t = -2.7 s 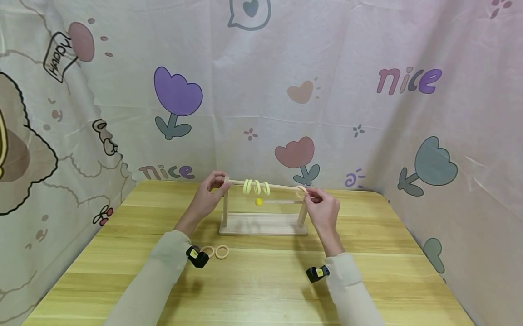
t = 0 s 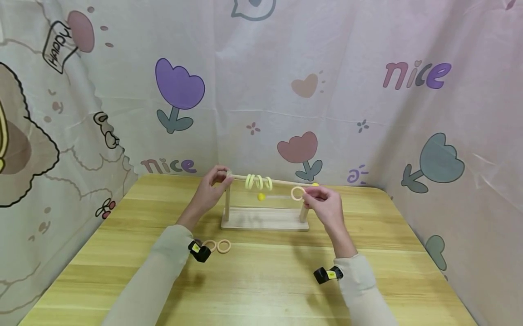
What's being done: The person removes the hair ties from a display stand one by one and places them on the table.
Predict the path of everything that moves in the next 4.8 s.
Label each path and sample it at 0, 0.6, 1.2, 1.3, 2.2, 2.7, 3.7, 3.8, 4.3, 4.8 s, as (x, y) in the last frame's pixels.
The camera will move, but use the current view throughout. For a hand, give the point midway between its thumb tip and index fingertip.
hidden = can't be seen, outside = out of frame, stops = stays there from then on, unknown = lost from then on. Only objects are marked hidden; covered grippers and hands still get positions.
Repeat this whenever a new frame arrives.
peach hair tie: (298, 193) (281, 204) (271, 214) (269, 216) (254, 226) (250, 228) (243, 234) (242, 235) (240, 241) (239, 244)
right hand: (299, 195) (282, 204) (269, 216) (268, 217) (252, 226) (248, 228) (242, 234) (241, 235) (238, 239) (238, 243)

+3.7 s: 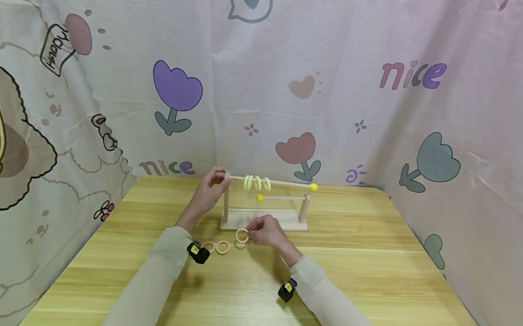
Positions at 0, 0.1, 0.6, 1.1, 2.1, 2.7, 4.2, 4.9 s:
peach hair tie: (242, 235) (241, 236) (239, 242) (238, 245) stops
right hand: (241, 235) (240, 236) (237, 240) (237, 244) (237, 245) (243, 233) (264, 202) (266, 191)

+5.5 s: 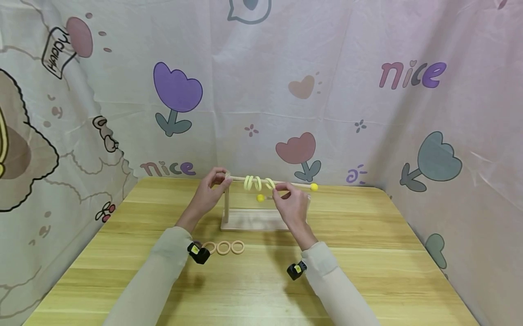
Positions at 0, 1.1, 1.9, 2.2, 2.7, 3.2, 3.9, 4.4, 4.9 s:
pale yellow hair tie: (270, 184) (281, 186) (291, 185) (293, 185) (298, 186) (300, 187) (306, 187) (311, 188) (313, 187)
right hand: (270, 190) (282, 188) (292, 188) (296, 188) (300, 188) (303, 189) (309, 190) (314, 190) (315, 190)

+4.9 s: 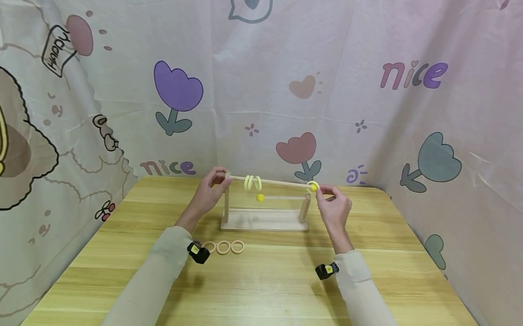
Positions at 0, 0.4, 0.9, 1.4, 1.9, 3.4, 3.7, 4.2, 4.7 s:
pale yellow hair tie: (313, 187) (314, 187) (317, 188) (326, 183) (316, 186) (273, 218) (268, 224) (262, 230) (257, 235)
right hand: (315, 190) (317, 190) (321, 191) (330, 186) (320, 189) (274, 218) (270, 223) (263, 228) (256, 233)

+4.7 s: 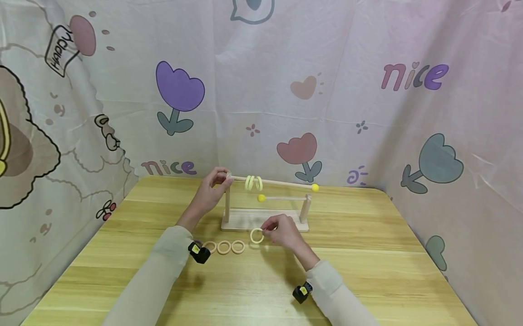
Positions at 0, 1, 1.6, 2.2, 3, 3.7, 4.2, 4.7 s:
pale yellow hair tie: (257, 235) (254, 243) stops
right hand: (257, 234) (252, 241) (251, 242) (252, 243) (258, 211) (258, 191) stops

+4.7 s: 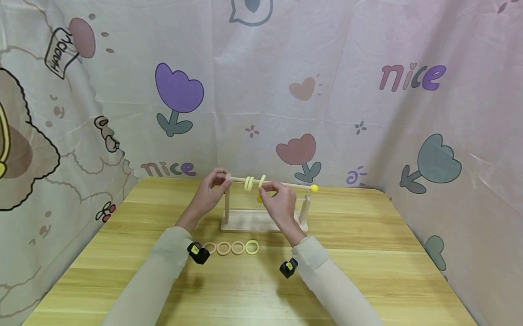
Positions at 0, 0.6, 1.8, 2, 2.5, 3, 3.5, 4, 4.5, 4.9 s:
pale yellow hair tie: (261, 181) (264, 183) (271, 183) (274, 185) (284, 187) (297, 188) (309, 189) (316, 188) (319, 197) (300, 208)
right hand: (256, 189) (255, 189) (265, 190) (268, 191) (280, 194) (294, 195) (306, 196) (314, 194) (317, 204) (300, 215)

